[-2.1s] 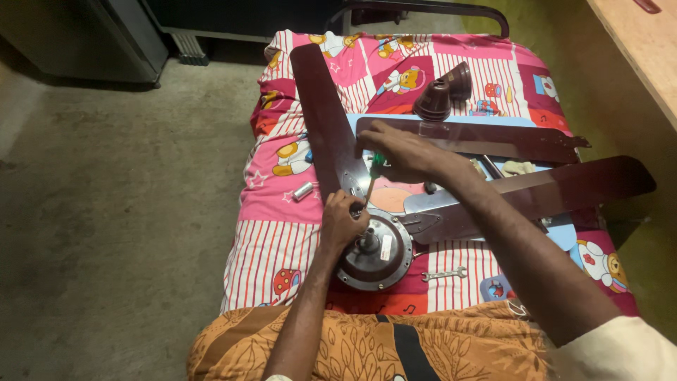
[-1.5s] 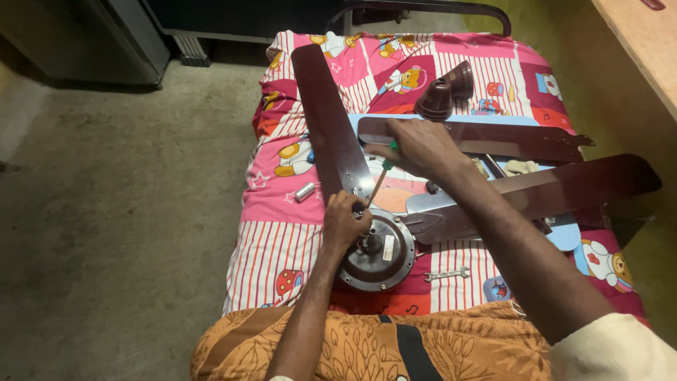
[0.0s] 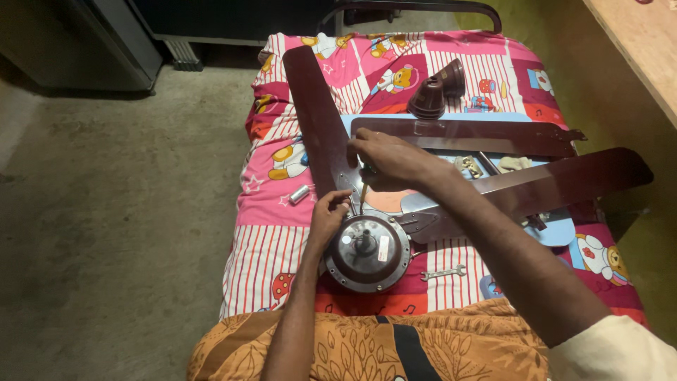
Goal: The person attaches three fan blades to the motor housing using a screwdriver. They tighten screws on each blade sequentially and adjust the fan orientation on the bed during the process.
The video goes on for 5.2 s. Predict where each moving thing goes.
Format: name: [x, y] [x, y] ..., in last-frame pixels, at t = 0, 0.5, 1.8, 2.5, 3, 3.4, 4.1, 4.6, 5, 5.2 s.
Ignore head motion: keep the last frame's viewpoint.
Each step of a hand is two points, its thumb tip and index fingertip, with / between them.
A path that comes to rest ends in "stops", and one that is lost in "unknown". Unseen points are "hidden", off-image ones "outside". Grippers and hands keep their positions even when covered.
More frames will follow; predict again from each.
green and yellow screwdriver: [366, 178] [372, 167] [481, 211] [482, 212] [479, 212] [479, 211] [478, 214] [480, 215] [502, 257] [483, 237]
left hand: [346, 205]/[350, 192] [343, 205]/[347, 191] [364, 210]/[360, 205] [365, 214]/[364, 205] [365, 213]/[365, 205] [371, 216]/[359, 193] [371, 212]/[366, 206] [362, 202]/[358, 200] [387, 187]/[388, 185] [434, 208]/[438, 207]
right hand: [359, 172]/[356, 158] [358, 167]/[360, 145] [510, 208]/[504, 210] [518, 215]/[513, 216] [515, 216]/[511, 216] [515, 215]/[510, 215] [514, 217]/[509, 218] [516, 216]/[511, 217] [515, 206]/[510, 206] [466, 226]/[464, 218]

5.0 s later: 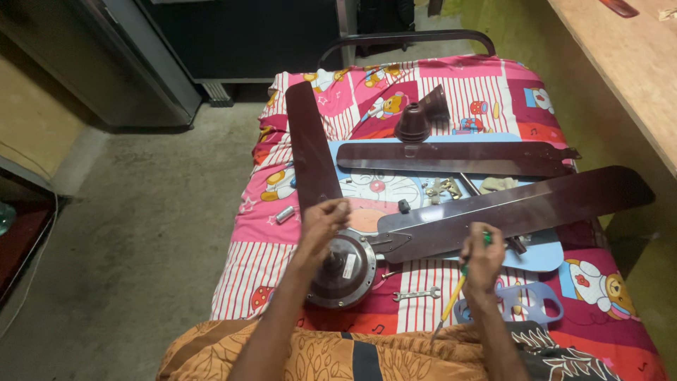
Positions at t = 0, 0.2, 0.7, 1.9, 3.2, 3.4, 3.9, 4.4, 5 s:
green and yellow screwdriver: [463, 277] [430, 255] [434, 252] [435, 254] [447, 248] [447, 246] [448, 245] [474, 265] [385, 243]
left hand: [346, 206]/[350, 204] [388, 226]/[395, 226] [404, 236]/[411, 235] [404, 245]/[411, 249] [393, 193]/[387, 192] [391, 183]/[385, 181] [388, 185]/[385, 184] [374, 213]/[362, 188] [294, 257]/[294, 239]
right hand: [476, 226]/[473, 226] [413, 244]/[414, 236] [414, 241]/[413, 233] [412, 254]/[413, 246] [427, 243]/[425, 239] [427, 241]/[426, 237] [430, 237]/[429, 233] [497, 224]/[495, 229] [420, 216]/[419, 215]

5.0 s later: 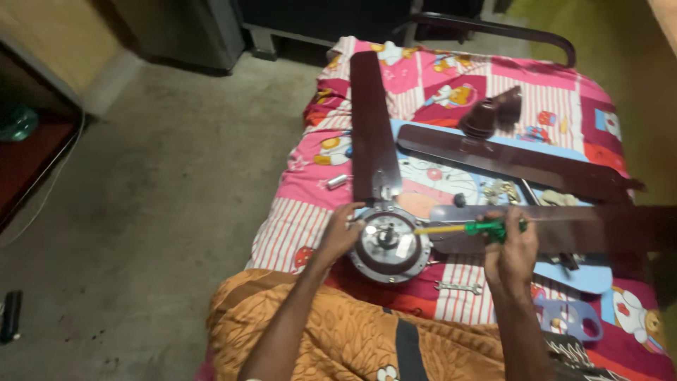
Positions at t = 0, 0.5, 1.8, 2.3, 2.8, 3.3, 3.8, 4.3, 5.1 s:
green and yellow screwdriver: [468, 228] [388, 184] [368, 178] [373, 174] [369, 173] [374, 179] [377, 172] [381, 170] [375, 181]
left hand: [358, 223]/[359, 206] [363, 211]/[373, 201] [361, 211]/[371, 201] [360, 211]/[371, 201] [361, 211]/[371, 202] [367, 209]/[371, 202] [372, 209]/[373, 200] stops
right hand: [516, 209]/[511, 208] [391, 168]/[396, 165] [359, 150]/[374, 145] [364, 141]/[378, 138] [361, 153]/[370, 146] [366, 149]/[380, 144] [370, 141]/[382, 136] [378, 127]/[383, 138] [370, 129]/[373, 157]

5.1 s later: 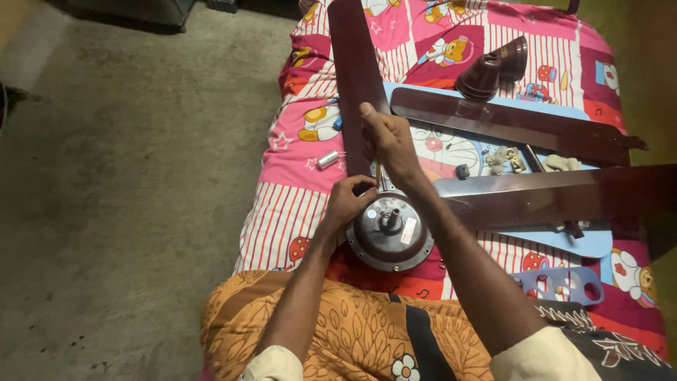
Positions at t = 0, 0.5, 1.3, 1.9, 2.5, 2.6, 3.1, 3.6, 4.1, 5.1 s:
green and yellow screwdriver: [379, 167] [386, 150] [385, 162] [389, 158] [394, 149] [396, 148] [438, 166] [460, 213] [450, 217] [417, 264]
maroon ceiling fan motor with blades: [390, 230] [392, 229] [389, 226] [390, 222] [389, 220] [388, 220] [389, 231] [390, 256] [389, 261] [396, 254]
left hand: [377, 192]/[376, 183] [378, 191]/[377, 183] [376, 187]/[375, 180] [384, 184]/[376, 182] [384, 182]/[372, 182] [384, 182]/[371, 183] [386, 187]/[376, 185] [387, 202]/[382, 199] [385, 216]/[383, 211] [385, 215]/[379, 211]
right hand: [370, 108]/[375, 140] [379, 108]/[396, 114] [386, 122]/[389, 121] [380, 140]/[385, 126] [391, 130]/[397, 123] [398, 139]/[397, 133] [443, 161]/[455, 158] [482, 222]/[468, 225] [455, 240]/[444, 227] [400, 256]/[406, 253]

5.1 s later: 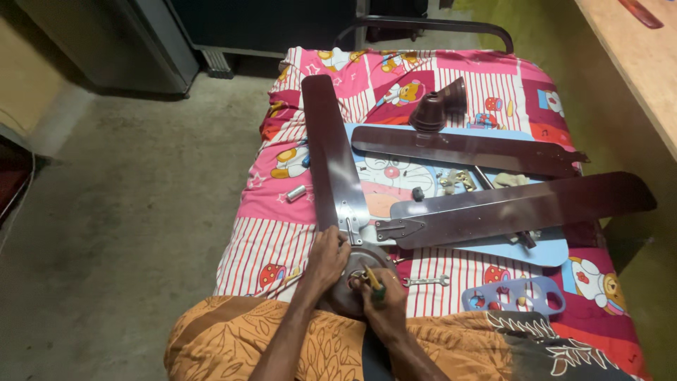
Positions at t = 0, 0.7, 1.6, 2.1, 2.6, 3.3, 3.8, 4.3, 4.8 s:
green and yellow screwdriver: [376, 287] [422, 211] hidden hidden hidden [435, 200] [429, 201] stops
maroon ceiling fan motor with blades: [358, 279] [409, 221] [414, 221] [412, 227] [409, 229] stops
left hand: [347, 242]/[341, 239] [380, 195]/[374, 196] [387, 195]/[383, 193] [390, 195]/[386, 193] [386, 197]/[379, 195] [378, 200]/[373, 194] [383, 192]/[375, 203] [384, 198]/[376, 197] [384, 197]/[373, 198]
right hand: [359, 280]/[364, 277] [414, 215]/[418, 211] unknown

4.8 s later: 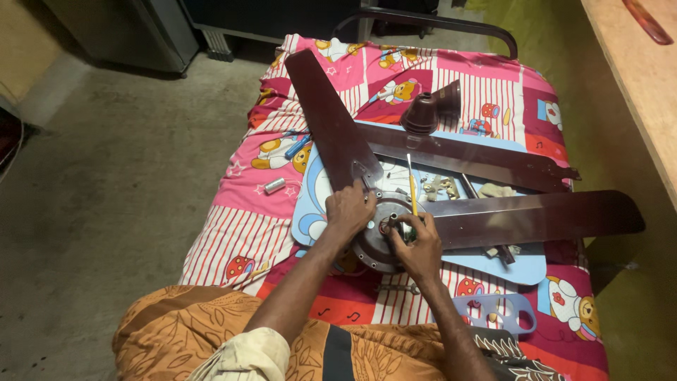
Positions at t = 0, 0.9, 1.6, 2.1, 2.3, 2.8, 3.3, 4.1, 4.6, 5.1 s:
left hand: [369, 194]/[358, 194] [369, 196]/[355, 189] [370, 191]/[361, 201] [362, 199]/[360, 192] [365, 201]/[360, 196] [367, 191]/[358, 197] [353, 185]/[354, 187] [364, 199]/[358, 195] [359, 183]/[355, 196] [390, 174]/[389, 172]

